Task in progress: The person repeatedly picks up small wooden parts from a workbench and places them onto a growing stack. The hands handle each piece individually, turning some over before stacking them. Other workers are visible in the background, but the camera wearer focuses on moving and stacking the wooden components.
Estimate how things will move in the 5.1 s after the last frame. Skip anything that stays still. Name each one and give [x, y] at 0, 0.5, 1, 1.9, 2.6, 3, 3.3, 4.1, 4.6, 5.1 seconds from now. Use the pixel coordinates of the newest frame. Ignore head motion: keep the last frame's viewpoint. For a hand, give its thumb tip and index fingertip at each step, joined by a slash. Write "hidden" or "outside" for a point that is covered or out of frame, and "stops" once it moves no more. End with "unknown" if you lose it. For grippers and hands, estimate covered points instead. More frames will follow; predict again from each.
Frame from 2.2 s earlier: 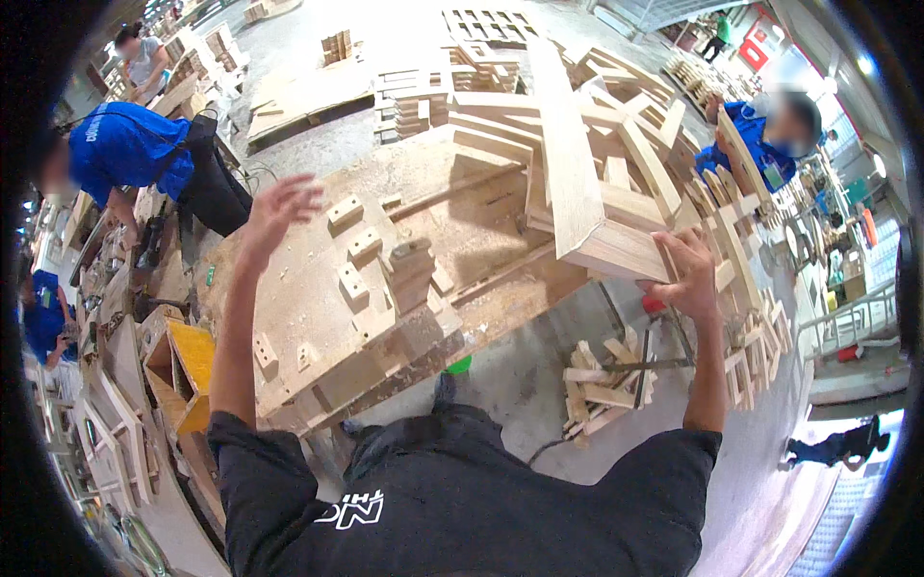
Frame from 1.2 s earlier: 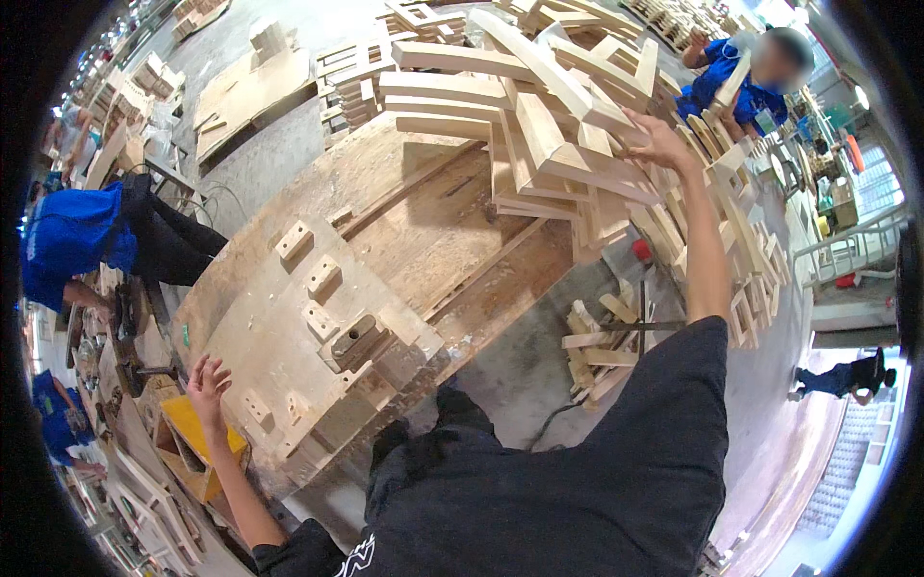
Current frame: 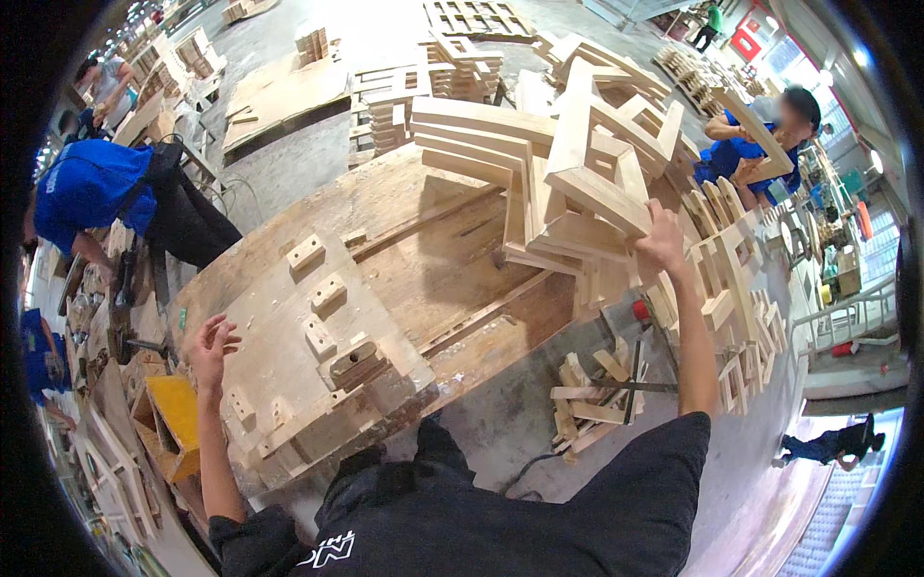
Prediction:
L-shaped wooden part: [567, 159] [562, 182] [549, 193] stops
L-shaped wooden part: [127, 479] [127, 479] [127, 479] [102, 485] [314, 483] [335, 419] [365, 394] [347, 410] [363, 393] [359, 405]
left hand: [224, 322]/[226, 314] [225, 347]/[227, 338] [199, 456]/[211, 456] [180, 551]/[178, 555] [290, 500]/[279, 483] [312, 444]/[273, 416] [321, 436]/[288, 404] [319, 452]/[291, 418] [311, 443]/[267, 426] [271, 476]/[262, 472]
right hand: [631, 240]/[647, 206] [634, 250]/[647, 210] [367, 308]/[331, 220] [100, 501]/[91, 484] [349, 474]/[372, 404] [340, 412]/[415, 366] [349, 405]/[440, 348] [336, 421]/[414, 358] [375, 378]/[403, 359] [488, 370]/[446, 370]

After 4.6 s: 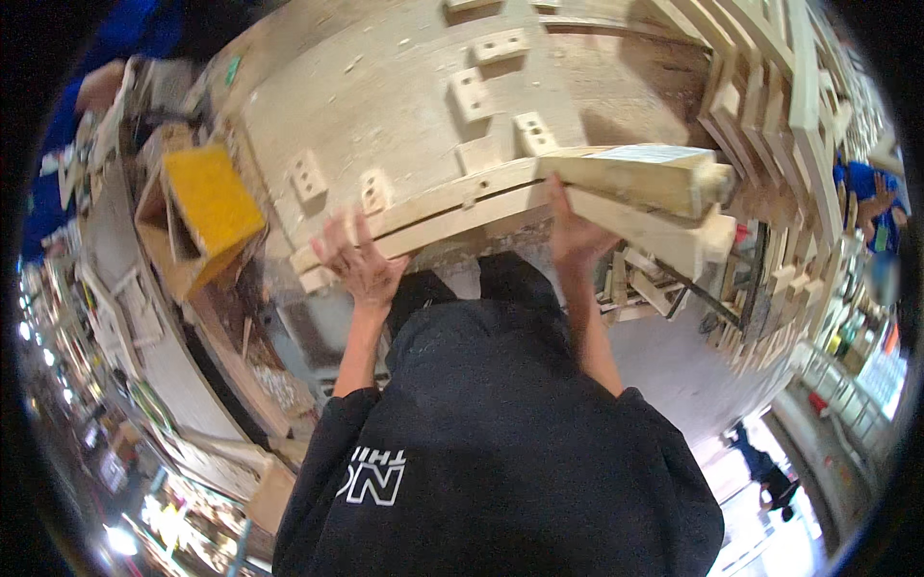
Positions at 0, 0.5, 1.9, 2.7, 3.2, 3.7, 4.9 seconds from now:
L-shaped wooden part: [534, 198] [526, 210] [640, 299] [888, 307] [892, 275] [880, 346] [798, 116]
left hand: [396, 245]/[344, 219] [322, 286]/[305, 279] unknown
right hand: [549, 182]/[591, 170] [686, 230]/[628, 203] [688, 440]/[767, 403] [815, 372]/[842, 330] [830, 344]/[831, 306] [820, 403]/[837, 362] [813, 301]/[844, 225]

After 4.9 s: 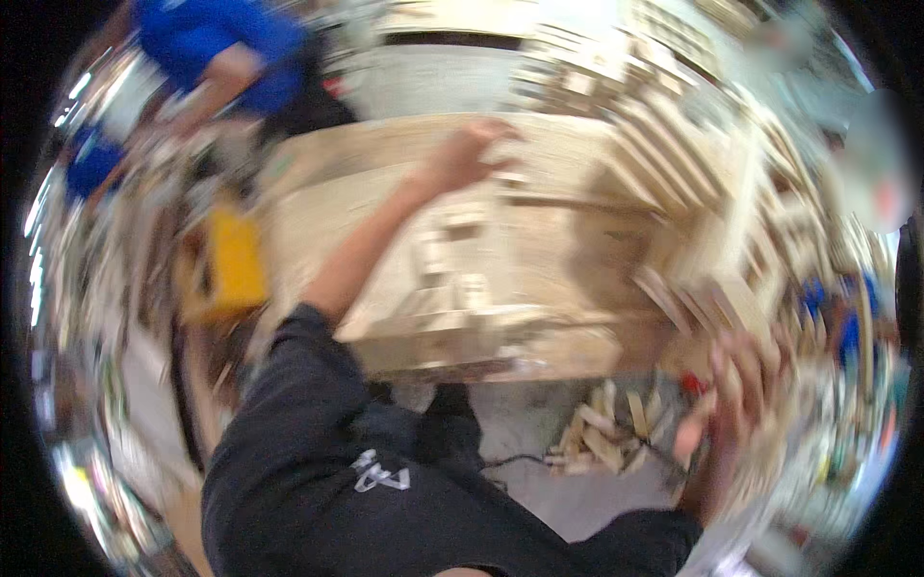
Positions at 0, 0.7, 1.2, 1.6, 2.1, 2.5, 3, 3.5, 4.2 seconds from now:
L-shaped wooden part: hidden [92, 330] [96, 308] [96, 358] [353, 371] [461, 334] [453, 358] [464, 337] [378, 340]
left hand: [523, 161]/[524, 136] [190, 356]/[191, 374] [171, 393]/[176, 404] [140, 365]/[112, 347] [364, 364]/[353, 340] [418, 350]/[400, 301] [379, 360]/[375, 323] [406, 349]/[401, 302] [307, 349]/[295, 333]
right hand: [673, 429]/[718, 356] [128, 332]/[128, 300] [114, 293]/[120, 271] [117, 274]/[103, 275] [419, 395]/[397, 361] [556, 423]/[573, 387] [468, 351]/[561, 335] [478, 336]/[541, 338] [589, 362]/[580, 319]

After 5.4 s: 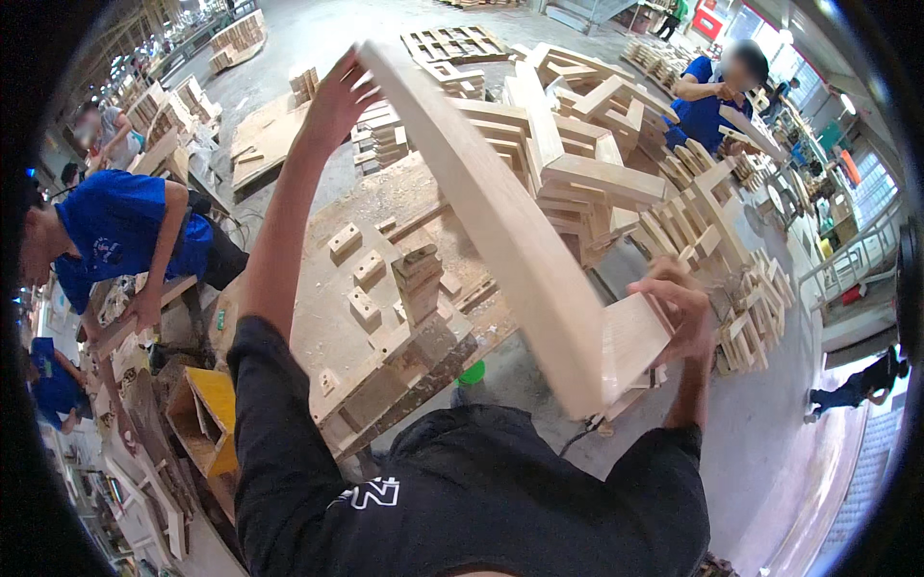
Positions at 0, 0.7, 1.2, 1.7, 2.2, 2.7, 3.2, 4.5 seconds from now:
L-shaped wooden part: [556, 317] [625, 116] [586, 113] [558, 94] hidden hidden hidden hidden
L-shaped wooden part: [173, 505] [173, 505] [173, 505] [173, 505] [173, 505] [171, 489] [151, 428] [388, 346]
left hand: [346, 54]/[363, 47] [432, 51]/[429, 60] [433, 86]/[423, 101] [344, 99]/[342, 96] [234, 449]/[239, 436] [233, 557]/[230, 551] [197, 509]/[182, 501] [366, 411]/[339, 373]
right hand: [632, 364]/[633, 284] [676, 147]/[655, 168] [606, 148]/[620, 157] [615, 140]/[635, 119] [175, 495]/[154, 488] [188, 543]/[172, 521] unknown

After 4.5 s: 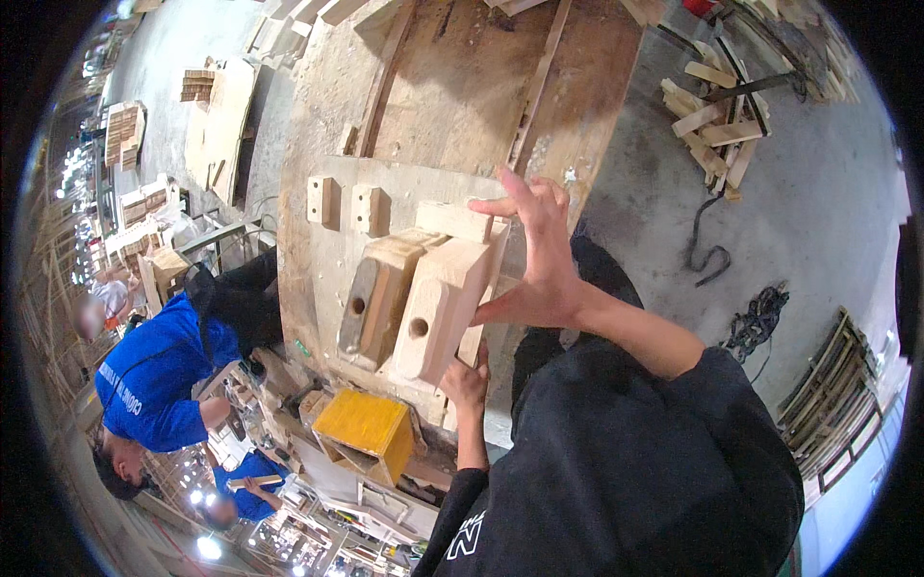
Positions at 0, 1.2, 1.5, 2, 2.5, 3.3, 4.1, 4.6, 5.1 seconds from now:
L-shaped wooden part: [459, 288] [465, 298] [486, 285] [505, 245] [498, 250] [515, 245] [362, 334] [414, 274] [582, 128]
left hand: [484, 345]/[432, 331] [483, 349]/[439, 343] [486, 349]/[437, 333] [476, 378]/[427, 411] [476, 394]/[450, 404] [461, 415]/[466, 410] [205, 368]/[220, 339] [116, 227]/[138, 200] [110, 159]/[143, 145]
right hand: [466, 312]/[505, 169] [453, 305]/[491, 180] [478, 295]/[485, 203] [457, 285]/[547, 167] [479, 238]/[490, 192] [624, 184]/[566, 217] [550, 521]/[397, 451] [663, 501]/[571, 470] [752, 453]/[695, 272]

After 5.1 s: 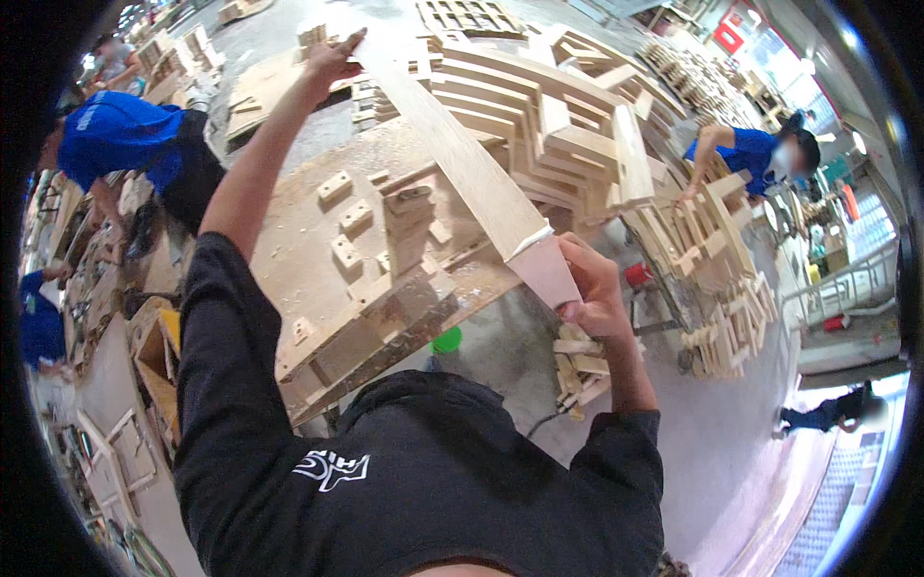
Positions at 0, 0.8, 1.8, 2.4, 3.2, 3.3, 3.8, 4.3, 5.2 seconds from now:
L-shaped wooden part: [517, 231] [574, 115] hidden hidden hidden hidden hidden hidden hidden
L-shaped wooden part: [110, 454] [110, 454] [110, 454] [109, 437] [208, 408] [267, 402] [365, 328] [390, 296] [405, 327]
left hand: [368, 33]/[363, 49] [236, 256]/[236, 249] [186, 522]/[189, 520] [201, 533]/[204, 551] [215, 437]/[202, 422] [262, 435]/[247, 420] [320, 383]/[295, 373] [343, 361]/[323, 321] [339, 377]/[324, 347]
right hand: [562, 321]/[541, 239] [631, 153]/[626, 121] [142, 405]/[112, 399] [134, 489]/[121, 463] [73, 304]/[109, 306] [201, 391]/[216, 271] [361, 332]/[408, 277] [396, 292]/[474, 227] [401, 270]/[468, 222]

